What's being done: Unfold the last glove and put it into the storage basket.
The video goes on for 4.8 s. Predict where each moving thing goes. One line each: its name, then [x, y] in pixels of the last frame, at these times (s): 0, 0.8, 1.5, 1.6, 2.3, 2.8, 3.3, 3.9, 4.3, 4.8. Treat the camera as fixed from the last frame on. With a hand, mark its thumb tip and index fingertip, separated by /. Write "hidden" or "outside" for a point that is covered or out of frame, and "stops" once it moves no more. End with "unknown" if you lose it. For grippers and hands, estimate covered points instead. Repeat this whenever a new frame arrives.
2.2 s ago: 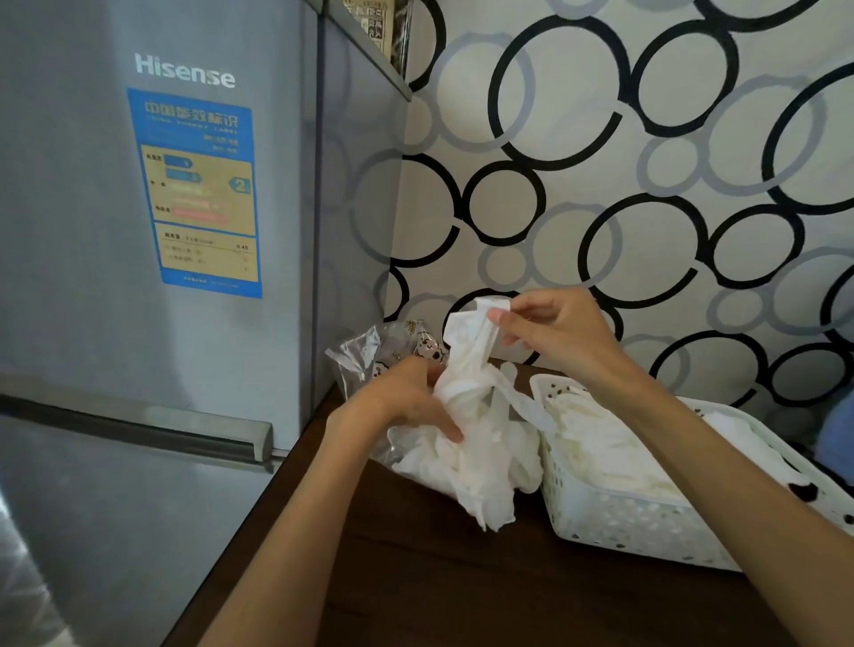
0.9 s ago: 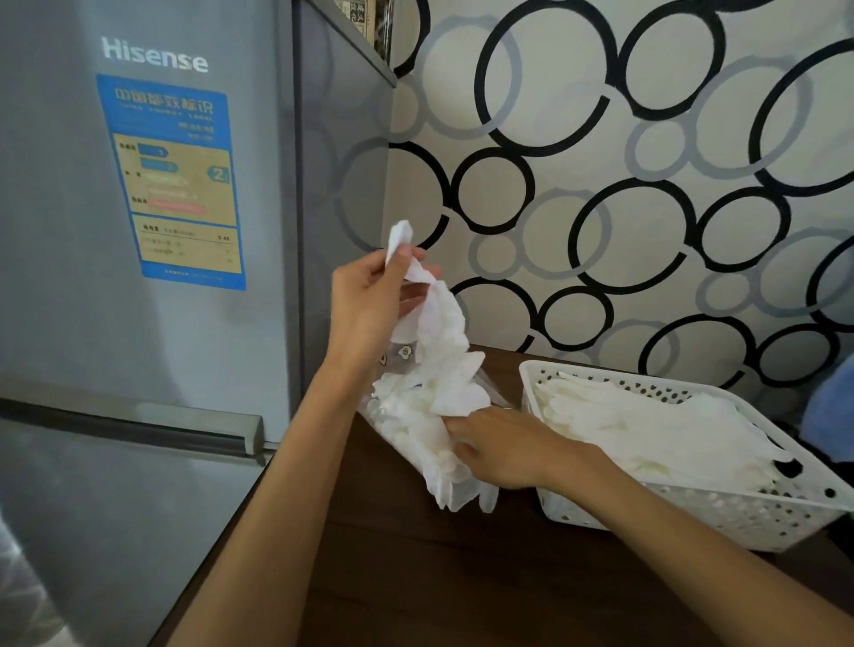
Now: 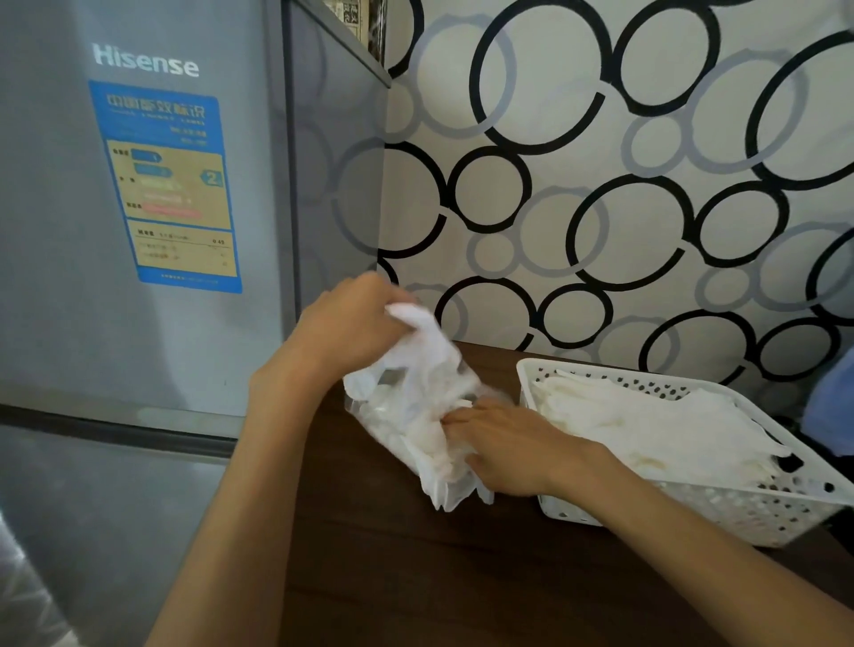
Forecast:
white disposable glove: [427, 360] [531, 367] [535, 371] [524, 377] [644, 412] [643, 424] [633, 357] [622, 419] [637, 427] [640, 430]
left hand: [414, 313]/[417, 333] [533, 344]/[543, 349] [540, 335]/[530, 354] [540, 336]/[538, 353] [629, 399]/[598, 297] [593, 371]/[592, 391] [568, 284]/[565, 317] [622, 358]/[604, 372] [637, 326]/[612, 325] [647, 463]/[626, 394]
right hand: [474, 456]/[427, 426] [571, 344]/[532, 323] [584, 418]/[577, 323] [526, 428]/[552, 344] [654, 351]/[617, 351] [693, 325]/[660, 337] [714, 263]/[688, 286] [716, 376]/[689, 386] [725, 387]/[728, 374] [668, 463]/[669, 404]

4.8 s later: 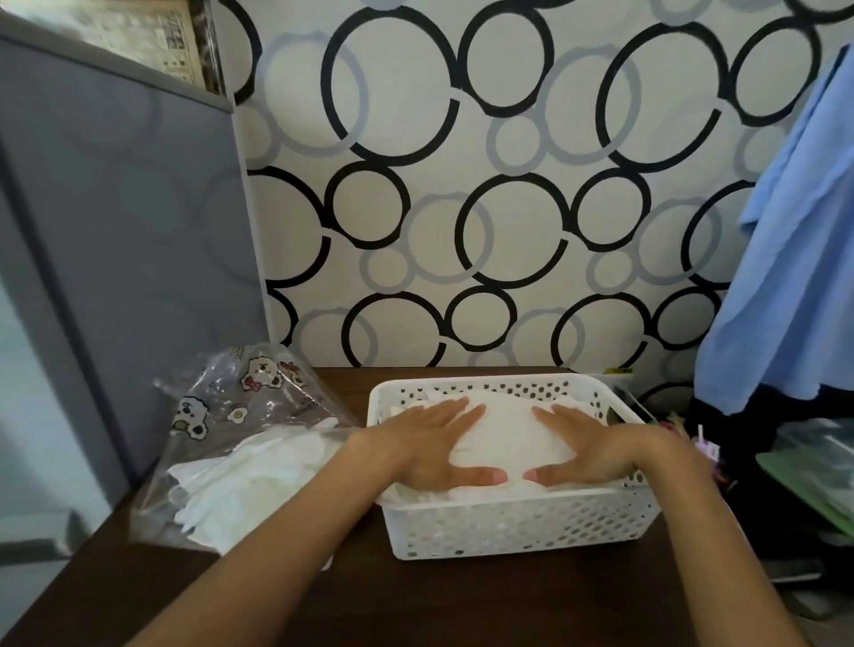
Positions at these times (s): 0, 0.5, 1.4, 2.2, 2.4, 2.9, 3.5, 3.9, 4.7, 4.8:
white disposable glove: hidden hidden [251, 424] [295, 372] [337, 364] [351, 387] [386, 379] [466, 386] [451, 410] [463, 432]
left hand: [499, 475]/[487, 401] [263, 485]/[278, 434] [237, 419]/[249, 421] [258, 469]/[280, 371] [283, 376]/[294, 386] [338, 352]/[351, 336] [364, 336]/[378, 361] [377, 328]/[407, 352] [409, 339]/[396, 366] [444, 361]/[425, 387]
right hand: [525, 470]/[535, 403] [381, 436]/[381, 423] [272, 362]/[288, 365] [330, 278]/[332, 280] [409, 299]/[402, 302] [302, 427]/[322, 326] [411, 374]/[387, 342] [505, 282]/[489, 320] [505, 336]/[548, 363] [529, 360]/[568, 388]

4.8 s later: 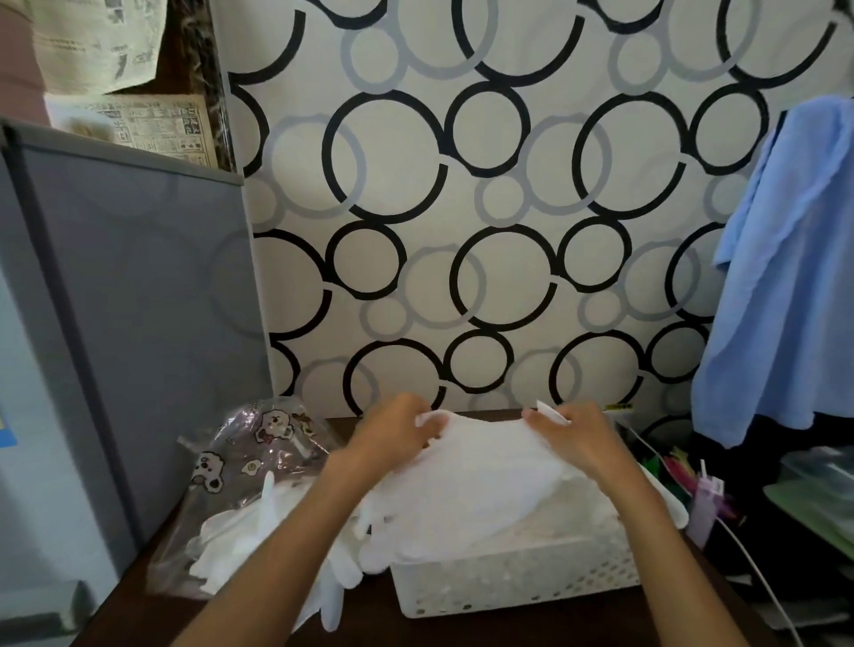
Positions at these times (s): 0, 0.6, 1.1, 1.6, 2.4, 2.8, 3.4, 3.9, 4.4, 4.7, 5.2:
white disposable glove: [467, 483] [505, 482] [505, 486] hidden hidden hidden hidden hidden hidden hidden hidden
white disposable glove: hidden hidden hidden hidden [286, 452] [319, 409] [334, 453] [442, 467] [466, 415] [416, 375] [489, 474]
left hand: [445, 412]/[428, 439] [443, 457]/[441, 434] [490, 530]/[475, 439] [252, 532]/[258, 488] [248, 499]/[265, 481] [291, 461]/[304, 460] [311, 404]/[334, 460] [396, 472]/[392, 476] [384, 393]/[409, 403] [317, 327]/[344, 340] [433, 422]/[406, 437]
right hand: [526, 408]/[563, 435] [599, 456]/[585, 427] [544, 517]/[533, 457] [301, 511]/[317, 487] [300, 371]/[297, 377] [335, 337]/[331, 338] [345, 409]/[334, 422] [449, 370]/[442, 391] [540, 326]/[532, 337] [516, 314]/[507, 326] [569, 407]/[568, 411]

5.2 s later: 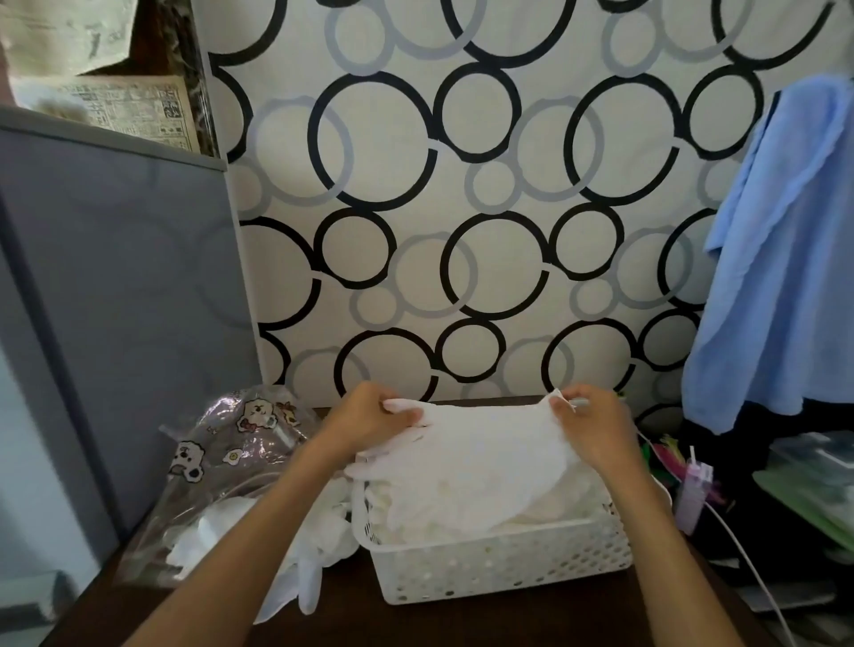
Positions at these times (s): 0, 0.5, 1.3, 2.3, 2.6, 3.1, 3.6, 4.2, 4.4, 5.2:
white disposable glove: hidden hidden hidden [278, 533] [267, 538] [267, 513] [247, 423] [276, 440] [266, 456] [324, 466]
left hand: [417, 409]/[389, 424] [464, 507]/[455, 417] [201, 503]/[195, 519] [226, 510]/[228, 499] [223, 534]/[221, 518] [250, 536]/[244, 479] [242, 541]/[240, 485] [279, 417]/[269, 453] [286, 402]/[282, 464] [314, 413]/[335, 428]
right hand: [555, 393]/[554, 397] [498, 427]/[505, 384] [213, 516]/[245, 486] [271, 538]/[278, 512] [241, 526]/[268, 505] [264, 474]/[264, 474] [289, 353]/[281, 363] [287, 363]/[323, 345] [261, 460]/[277, 440] [366, 421]/[381, 368]

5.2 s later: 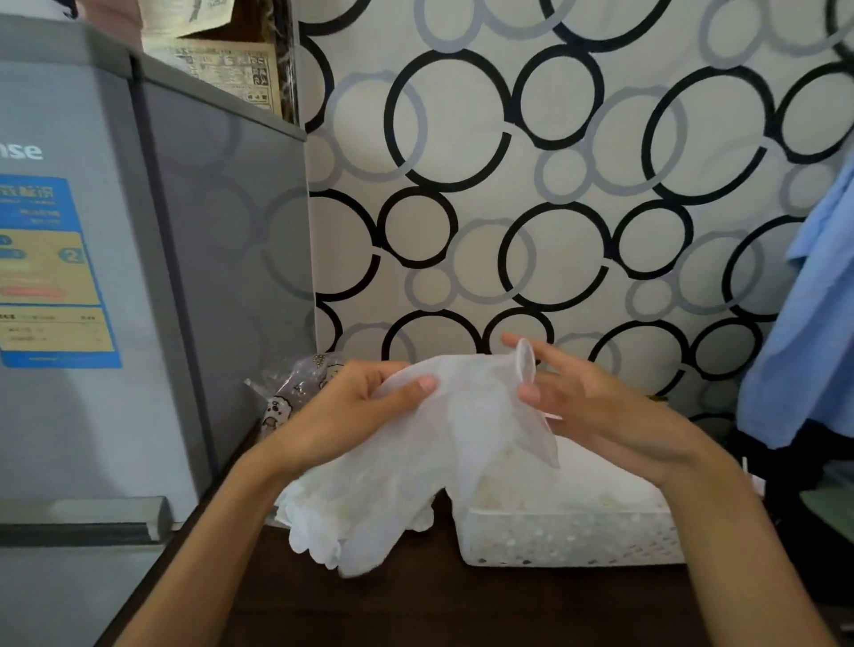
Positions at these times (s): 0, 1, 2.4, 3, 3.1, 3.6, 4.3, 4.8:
white disposable glove: [447, 427] [540, 407] [538, 456] hidden hidden hidden hidden hidden
white disposable glove: hidden hidden hidden [351, 470] [345, 463] [340, 404] [388, 406] [399, 431]
left hand: [433, 377]/[438, 395] [477, 332]/[474, 357] [415, 417]/[420, 409] [313, 451]/[314, 462] [307, 448]/[311, 463] [284, 461]/[296, 467] [377, 363]/[377, 379] [368, 316]/[375, 332]
right hand: [498, 388]/[491, 343] [621, 340]/[605, 359] [553, 417]/[546, 387] [367, 437]/[364, 435] [359, 419]/[360, 417] [377, 323]/[373, 333] [421, 323]/[432, 308] [420, 389]/[414, 394]

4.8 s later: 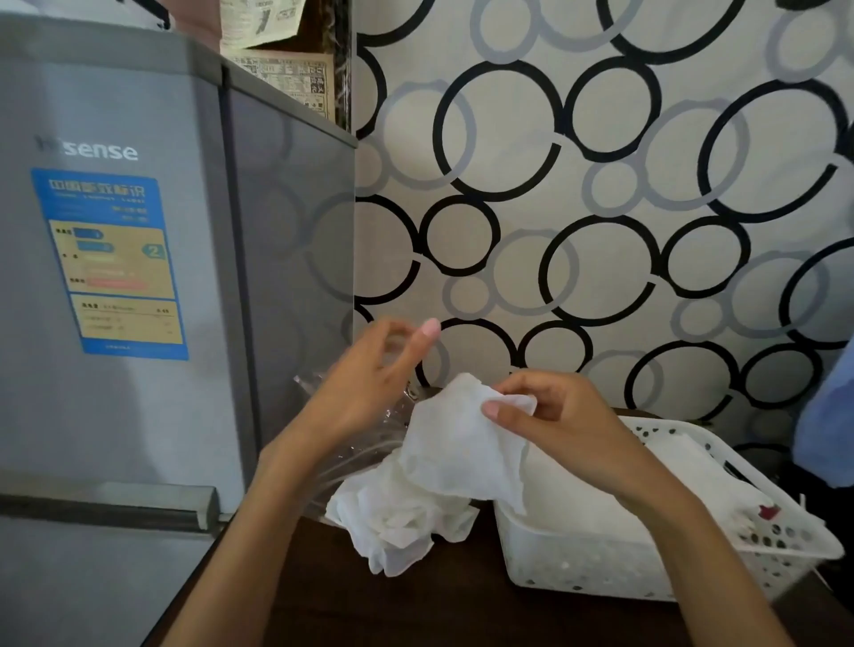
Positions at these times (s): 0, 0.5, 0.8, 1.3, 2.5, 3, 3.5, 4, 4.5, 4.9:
white disposable glove: [460, 443] [550, 434] [569, 410] [614, 400] [610, 468] [588, 471] hidden hidden hidden hidden
white disposable glove: hidden hidden hidden hidden hidden hidden hidden [390, 486] [394, 431] [381, 382]
left hand: [436, 324]/[432, 340] [526, 396]/[517, 419] [492, 369]/[505, 396] [524, 325]/[523, 366] [589, 492]/[582, 428] [558, 494]/[550, 427] [371, 483]/[379, 452] [363, 451]/[357, 463] [349, 446]/[352, 462] [353, 461]/[367, 430]
right hand: [482, 402]/[475, 406] [586, 361]/[563, 362] [644, 335]/[629, 357] [704, 317]/[686, 338] [642, 516]/[625, 444] [625, 521]/[590, 439] [487, 465]/[479, 445] [406, 458]/[405, 456] [409, 362]/[407, 364] [417, 308]/[407, 312]

